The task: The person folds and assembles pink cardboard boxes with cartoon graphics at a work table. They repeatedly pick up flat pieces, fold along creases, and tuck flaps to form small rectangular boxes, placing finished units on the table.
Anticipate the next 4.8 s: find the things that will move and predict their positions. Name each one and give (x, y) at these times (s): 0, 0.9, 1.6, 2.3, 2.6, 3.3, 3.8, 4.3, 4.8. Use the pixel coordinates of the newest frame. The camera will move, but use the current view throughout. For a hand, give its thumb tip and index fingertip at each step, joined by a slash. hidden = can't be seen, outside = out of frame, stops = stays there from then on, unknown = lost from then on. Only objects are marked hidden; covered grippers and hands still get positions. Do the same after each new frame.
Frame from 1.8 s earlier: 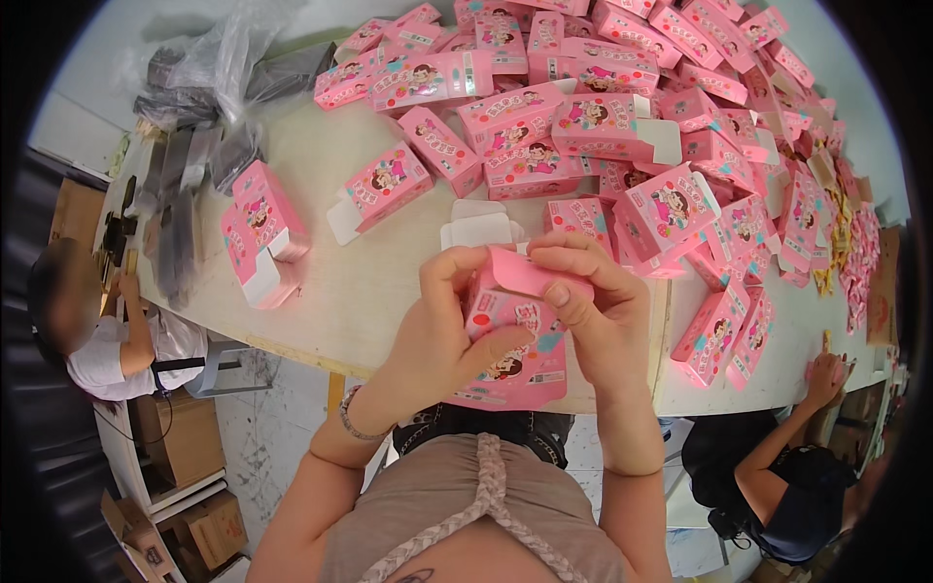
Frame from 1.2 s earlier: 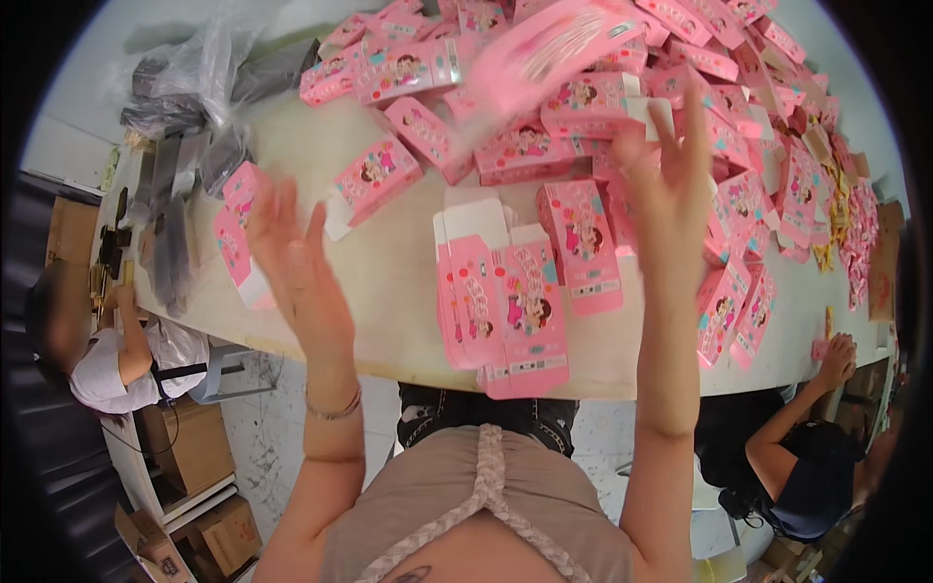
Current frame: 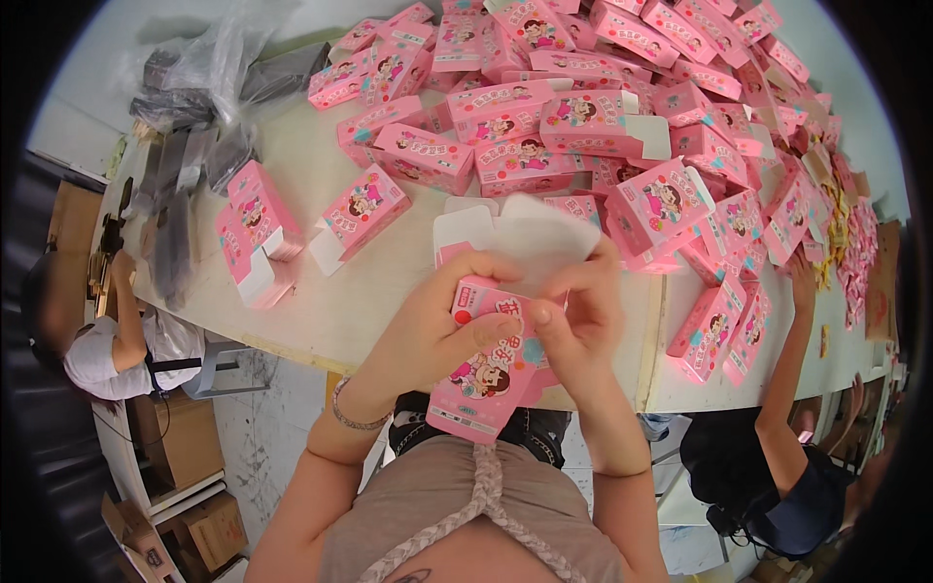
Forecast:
pink cartoon box: hidden (508, 305) (503, 287) (491, 328) (483, 336) (469, 325) (467, 329) (467, 341) (627, 47)
left hand: (515, 333)/(505, 268) (305, 244)/(262, 199) (477, 264)/(472, 189) (516, 333)/(485, 261) (495, 353)/(463, 270) (482, 357)/(458, 270) (481, 346)/(465, 282) (482, 342)/(465, 300) (289, 240)/(290, 223)
right hand: (519, 300)/(556, 252) (597, 187)/(620, 147) (495, 344)/(546, 216) (510, 298)/(510, 260) (521, 319)/(507, 287) (527, 321)/(500, 281) (518, 333)/(489, 285) (482, 355)/(472, 304) (561, 222)/(614, 169)

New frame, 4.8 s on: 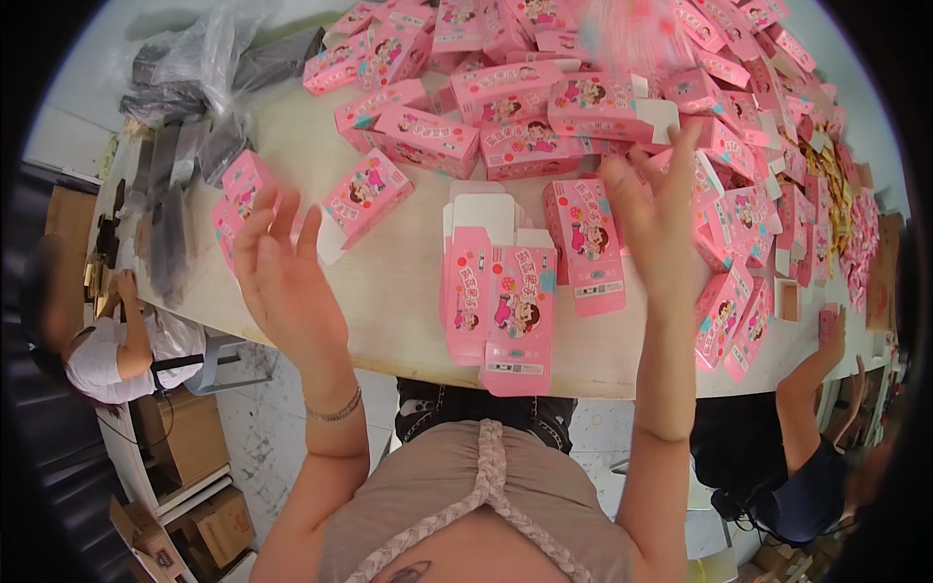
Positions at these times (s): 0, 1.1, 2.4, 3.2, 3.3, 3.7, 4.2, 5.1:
pink cartoon box: hidden hidden (511, 288) (486, 278) (502, 277) (513, 299) (495, 330) hidden
left hand: (285, 240)/(285, 221) (517, 327)/(481, 231) (308, 246)/(277, 205) (442, 219)/(436, 180) (450, 223)/(443, 172) (528, 330)/(472, 203) (518, 343)/(475, 244) (374, 258)/(339, 209)
right hand: (568, 211)/(620, 156) (512, 302)/(537, 249) (540, 214)/(605, 127) (527, 322)/(540, 291) (516, 334)/(531, 270) (518, 297)/(559, 216) (520, 293)/(520, 260) (526, 254)/(580, 179)

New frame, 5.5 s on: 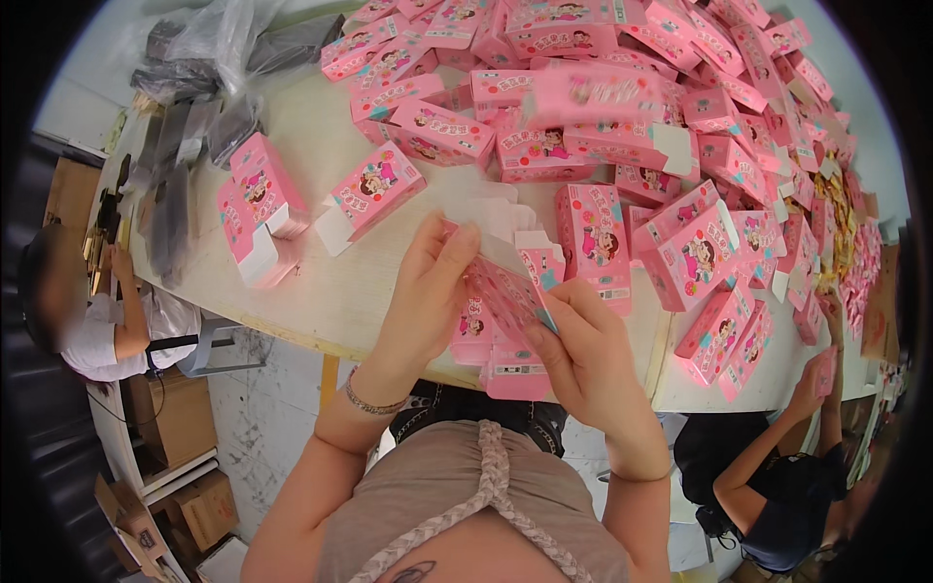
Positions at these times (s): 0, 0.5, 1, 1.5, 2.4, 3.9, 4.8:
pink cartoon box: (503, 277) (533, 314) (518, 345) (505, 347) (650, 169) hidden hidden
pink cartoon box: hidden hidden hidden hidden (496, 290) (508, 282) outside
heap of pink cartoon boxes: (634, 114) (634, 114) (634, 114) (634, 114) (634, 114) (634, 114) (668, 65)
left hand: (464, 236)/(472, 197) (532, 318)/(518, 228) (525, 352)/(500, 264) (484, 338)/(471, 270) (477, 252)/(485, 209) (482, 231)/(429, 164) outside
right hand: (526, 339)/(521, 283) (535, 309)/(564, 238) (551, 302)/(540, 271) (545, 340)/(531, 292) (496, 359)/(528, 249) (634, 347)/(700, 275) (763, 35)/(757, 26)

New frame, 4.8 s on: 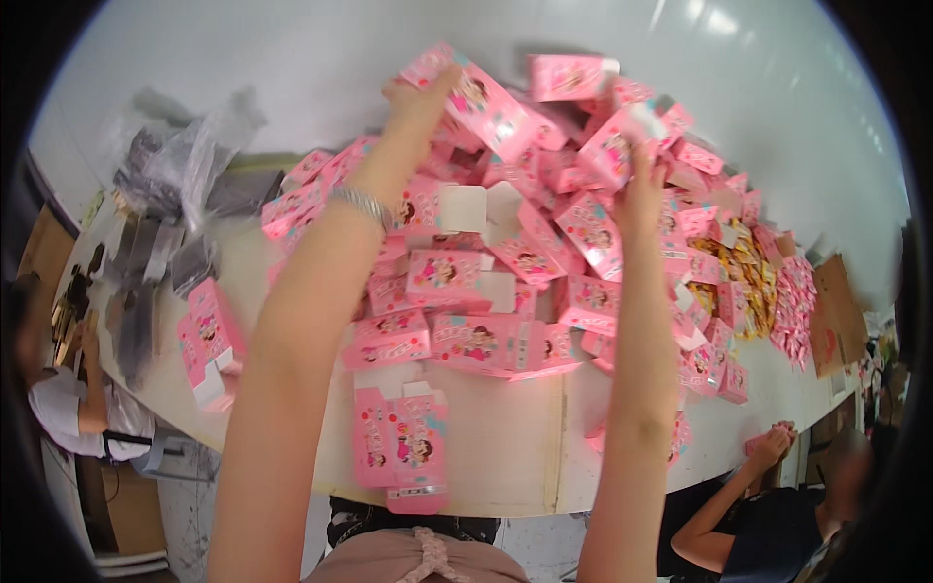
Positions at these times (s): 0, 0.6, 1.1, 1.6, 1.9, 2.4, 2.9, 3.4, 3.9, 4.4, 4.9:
pink cartoon box: (404, 437) (404, 437) (404, 437) (403, 435) (398, 428) (390, 476) (389, 477) (502, 217) hidden hidden hidden
pink cartoon box: hidden hidden hidden hidden hidden hidden hidden (396, 442) (421, 439) (405, 419) (407, 455)
heap of pink cartoon boxes: (547, 211) (470, 259) (483, 266) (471, 277) stops
left hand: (455, 73)/(426, 86) (318, 391)/(304, 345) (373, 327)/(386, 310) (361, 403)/(357, 366) (379, 414)/(379, 354) (398, 479)/(383, 424) (397, 491)/(382, 433) (261, 408)/(243, 357) (386, 440)/(360, 391) (386, 399)/(390, 349) (414, 461)/(396, 390)
right hand: (632, 152)/(632, 142) (553, 332)/(571, 286) (498, 357)/(505, 332) (440, 474)/(440, 448) (392, 472)/(415, 393) (405, 445)/(416, 423) (403, 466)/(396, 433) (454, 395)/(490, 338) (448, 442)/(469, 415) (406, 458)/(428, 386) (417, 437)/(429, 418)

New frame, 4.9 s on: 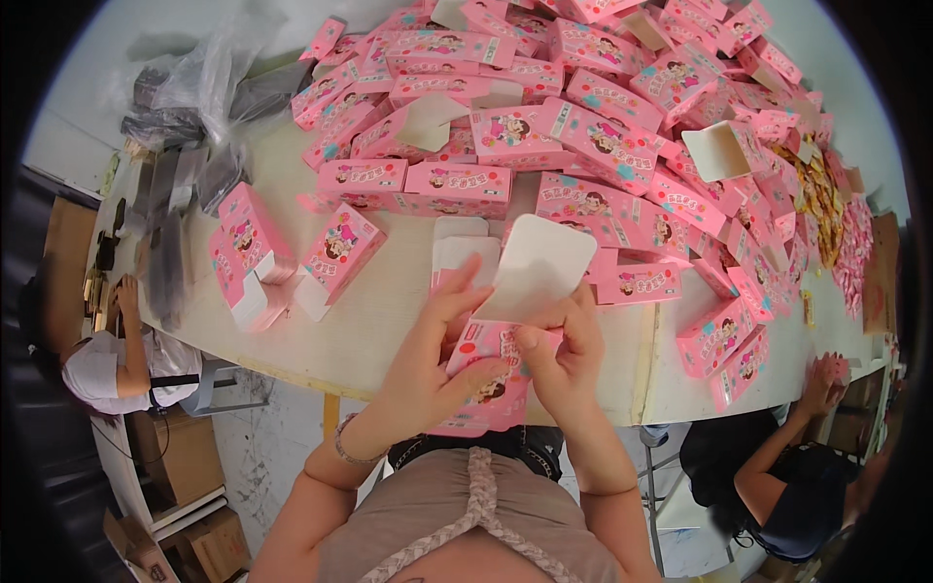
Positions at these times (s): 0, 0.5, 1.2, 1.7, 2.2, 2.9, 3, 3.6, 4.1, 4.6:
pink cartoon box: (496, 357) (480, 381) (479, 375) hidden hidden hidden hidden hidden hidden hidden
pink cartoon box: hidden hidden hidden (521, 296) (485, 309) (481, 379) (479, 380) hidden hidden (493, 253)
pink cartoon box: hidden hidden hidden hidden hidden hidden hidden (478, 329) (512, 322) (505, 320)
left hand: (508, 365)/(481, 272) (491, 378)/(466, 306) (441, 367)/(415, 299) (436, 316)/(419, 273) (465, 310)/(446, 239) (497, 397)/(459, 305) (501, 400)/(468, 312) (329, 306)/(291, 261) (433, 316)/(407, 271) (447, 319)/(455, 211)
right hand: (508, 332)/(524, 307) (510, 336)/(507, 313) (514, 354)/(498, 319) (553, 296)/(569, 274) (483, 364)/(518, 252) (518, 331)/(507, 308) (510, 346)/(497, 319) (559, 269)/(585, 188) (554, 337)/(562, 325) (512, 367)/(588, 264)

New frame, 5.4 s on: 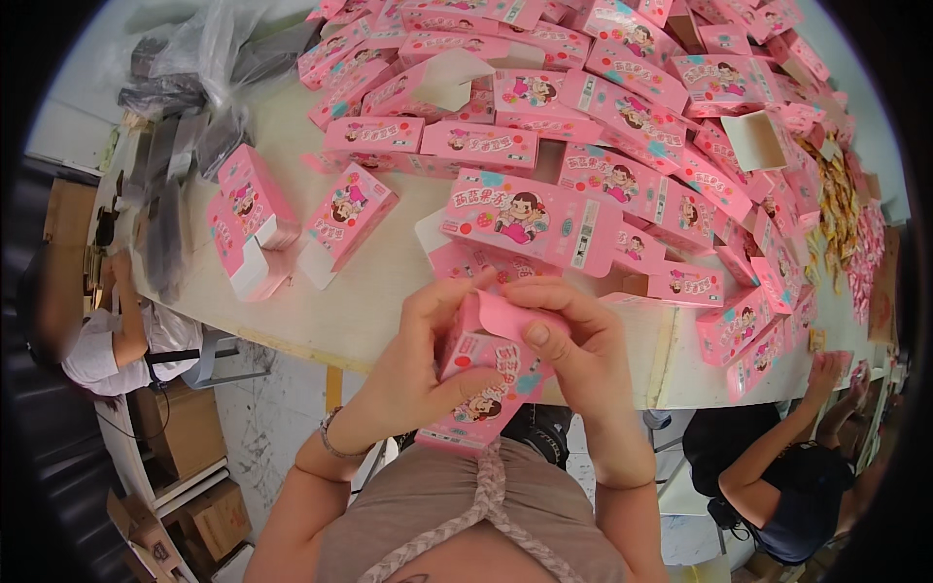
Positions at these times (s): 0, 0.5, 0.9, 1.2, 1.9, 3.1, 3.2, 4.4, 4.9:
pink cartoon box: (522, 222) (522, 222) (507, 208) (591, 227) (617, 240) stops
pink cartoon box: hidden (504, 294) (504, 294) (489, 302) (522, 323) (504, 363) (506, 366) hidden hidden
pink cartoon box: hidden hidden hidden hidden hidden (498, 274) (498, 274) (535, 294) (494, 356)
left hand: (499, 377)/(482, 286) (485, 394)/(484, 335) (429, 297)/(402, 257) (455, 283)/(425, 235) (496, 271)/(506, 220) (514, 377)/(505, 312) (512, 379)/(508, 316) (508, 307)/(489, 222) (499, 339)/(478, 285)
right hand: (525, 325)/(514, 293) (507, 396)/(488, 348) (555, 254)/(573, 166) (616, 190)/(658, 148) (520, 358)/(575, 253) (526, 380)/(515, 329) (532, 382)/(518, 330) (516, 340)/(578, 246) (505, 329)/(513, 300)

